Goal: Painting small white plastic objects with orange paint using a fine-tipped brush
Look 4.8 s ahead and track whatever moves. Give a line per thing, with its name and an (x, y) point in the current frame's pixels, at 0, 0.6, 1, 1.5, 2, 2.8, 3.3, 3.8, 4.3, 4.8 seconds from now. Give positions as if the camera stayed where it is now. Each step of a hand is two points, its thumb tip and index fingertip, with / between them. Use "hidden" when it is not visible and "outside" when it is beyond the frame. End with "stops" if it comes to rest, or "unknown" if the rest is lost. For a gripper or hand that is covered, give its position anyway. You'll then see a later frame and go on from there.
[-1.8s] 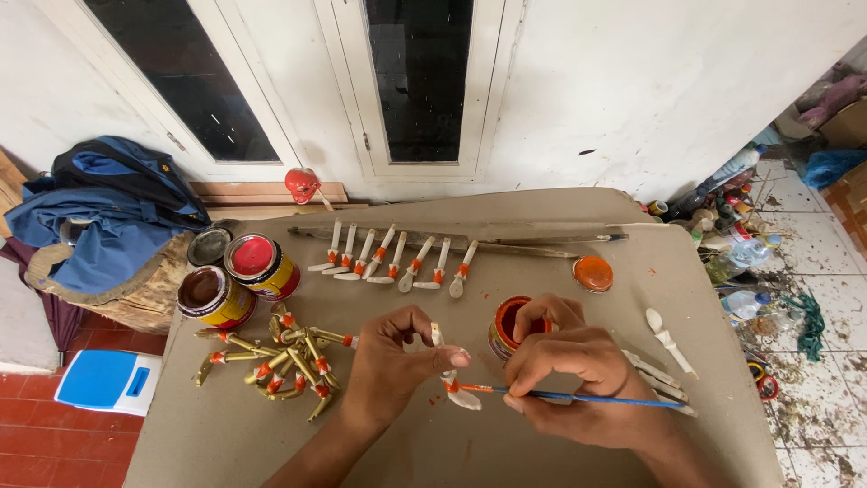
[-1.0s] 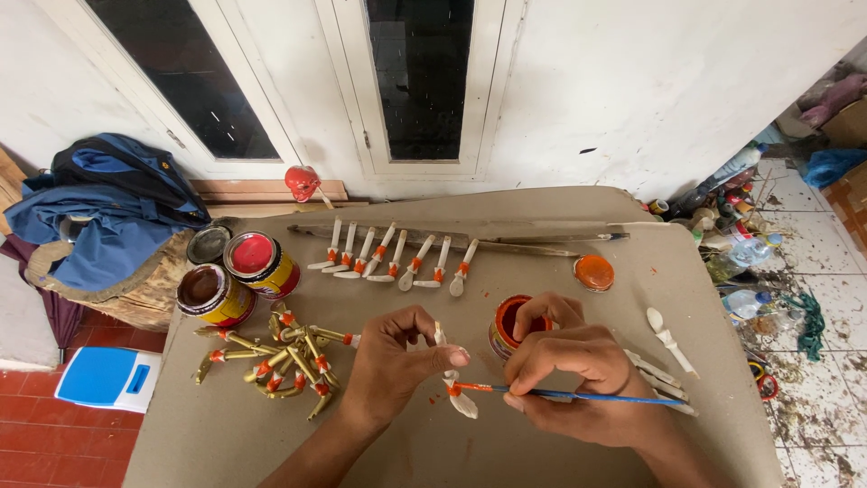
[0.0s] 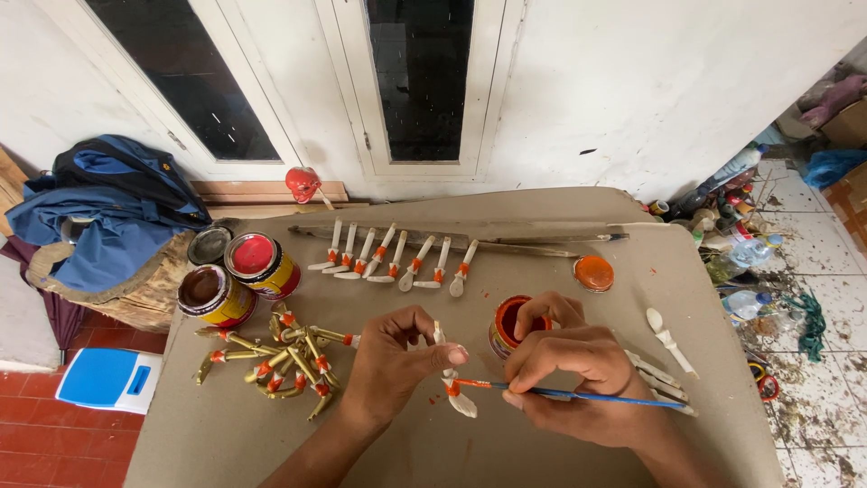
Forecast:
small white plastic piece with orange band: (450, 375) (449, 375) (448, 376) (449, 372) (448, 372) (454, 364) (454, 361) stops
fine blue-handled paintbrush: (570, 394) (570, 395) (569, 400) (574, 394) (571, 396) (578, 389) (577, 375) (582, 359) (581, 372) (582, 369)
left hand: (469, 351)/(430, 357) (470, 352)/(431, 355) (469, 352)/(429, 357) (463, 347)/(432, 348) (461, 348)/(434, 347) (455, 336)/(443, 350) (454, 335)/(441, 346) (451, 333)/(447, 341) (450, 336)/(448, 339) (447, 334)/(439, 334)
right hand: (501, 392)/(517, 394) (500, 393)/(518, 395) (498, 398)/(516, 401) (505, 399)/(525, 396) (503, 403)/(520, 400) (513, 402)/(524, 394) (516, 388)/(539, 381) (529, 363)/(547, 374) (519, 375)/(544, 380) (519, 368)/(548, 375)

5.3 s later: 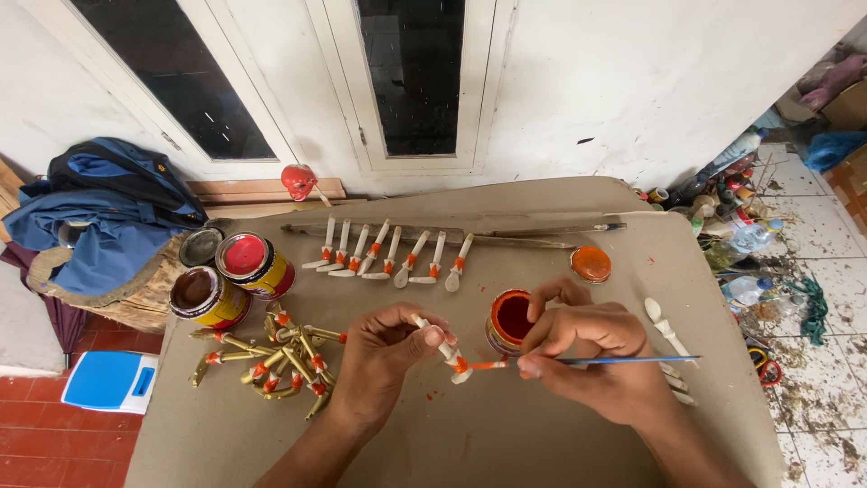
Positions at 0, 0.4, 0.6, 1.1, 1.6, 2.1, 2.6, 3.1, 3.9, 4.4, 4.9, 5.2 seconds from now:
small white plastic piece with orange band: (448, 352) (447, 351) (445, 351) (449, 348) (451, 350) (447, 355) (441, 368) stops
fine blue-handled paintbrush: (584, 361) (578, 363) (583, 357) (589, 352) (586, 356) (598, 357) (574, 378) (566, 378) (563, 384) (563, 381) (554, 382) (553, 387)
left hand: (442, 330)/(443, 331) (442, 331)/(441, 330) (443, 331)/(446, 332) (441, 329)/(447, 333) (439, 333)/(447, 329) (443, 336)/(426, 338) (453, 352)/(405, 346) (456, 350)/(404, 352) (456, 348)/(401, 351) (455, 344)/(402, 353) stops
right hand: (519, 361)/(555, 365) (512, 365)/(547, 369) (520, 357)/(548, 366) (527, 350)/(563, 362) (522, 359)/(553, 366) (535, 352)/(563, 365) (504, 380)/(541, 384) (498, 377)/(528, 383) (493, 384)/(527, 388) (495, 376)/(525, 385) (486, 380)/(519, 386) (481, 386)/(517, 390)

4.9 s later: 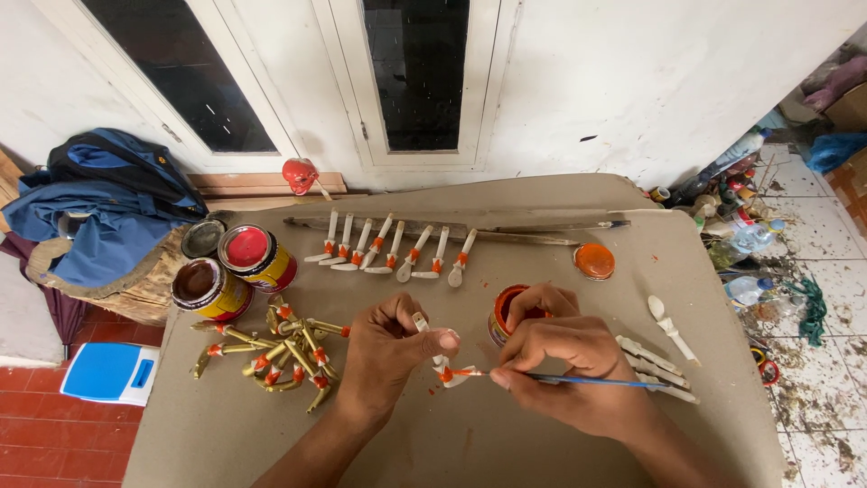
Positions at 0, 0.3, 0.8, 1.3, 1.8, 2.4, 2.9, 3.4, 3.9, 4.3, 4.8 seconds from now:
fine blue-handled paintbrush: (561, 378) (559, 383) (568, 381) (570, 375) (573, 365) (582, 364) (573, 367) (570, 369) (581, 358) (588, 360) (582, 376)
left hand: (457, 335)/(400, 343) (459, 335)/(401, 344) (455, 331)/(401, 344) (455, 336)/(405, 342) (454, 342)/(414, 337) (449, 336)/(419, 334) (443, 333)/(422, 335) (438, 328)/(426, 336) (436, 327)/(432, 339) (440, 328)/(435, 334) (445, 329)/(433, 334)
right hand: (492, 375)/(525, 382) (487, 382)/(523, 386) (497, 370)/(532, 379) (502, 371)/(534, 379) (507, 361)/(548, 369) (515, 371)/(540, 374) (506, 391)/(521, 375) (509, 395)/(515, 384) (524, 379)/(532, 368) (521, 372)/(538, 362) (510, 387)/(530, 381)

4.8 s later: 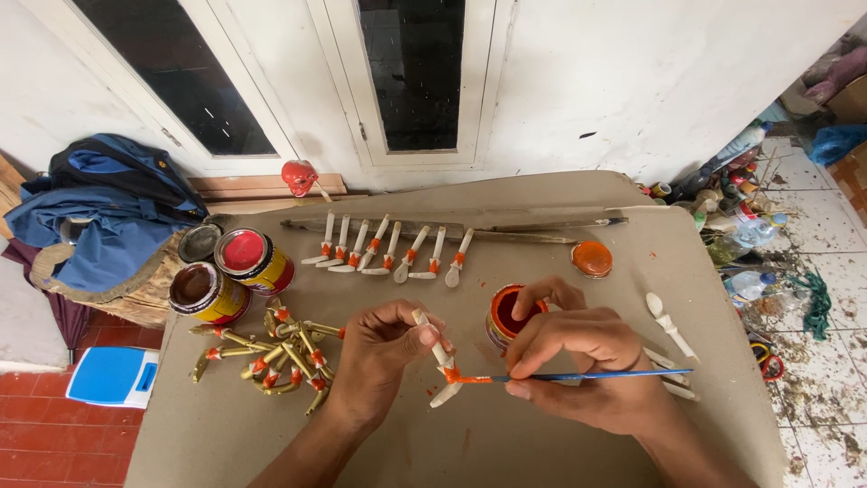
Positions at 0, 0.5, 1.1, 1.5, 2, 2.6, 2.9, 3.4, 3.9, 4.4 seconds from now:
small white plastic piece with orange band: (443, 358) (444, 363) (444, 363) (444, 362) (445, 362) (444, 351) (443, 350) (448, 347) (447, 342) (450, 330)
fine blue-handled paintbrush: (574, 375) (575, 374) (572, 376) (574, 371) (576, 371) (587, 365) (587, 365) (590, 369) (594, 366) (585, 369)
left hand: (439, 330)/(427, 335) (441, 331)/(431, 341) (442, 328)/(430, 343) (442, 329)/(430, 341) (441, 329)/(424, 339) (437, 326)/(427, 338) (433, 326)/(430, 334) (431, 334)/(446, 323) (437, 324)/(432, 306) (436, 321)/(430, 307)
right hand: (503, 387)/(522, 381) (505, 384)/(524, 378) (500, 387)/(520, 380) (503, 383)/(523, 376) (505, 378)/(528, 376) (518, 373)/(538, 369) (520, 372)/(539, 369) (519, 373)/(541, 374) (523, 372)/(540, 368) (513, 374)/(533, 370)

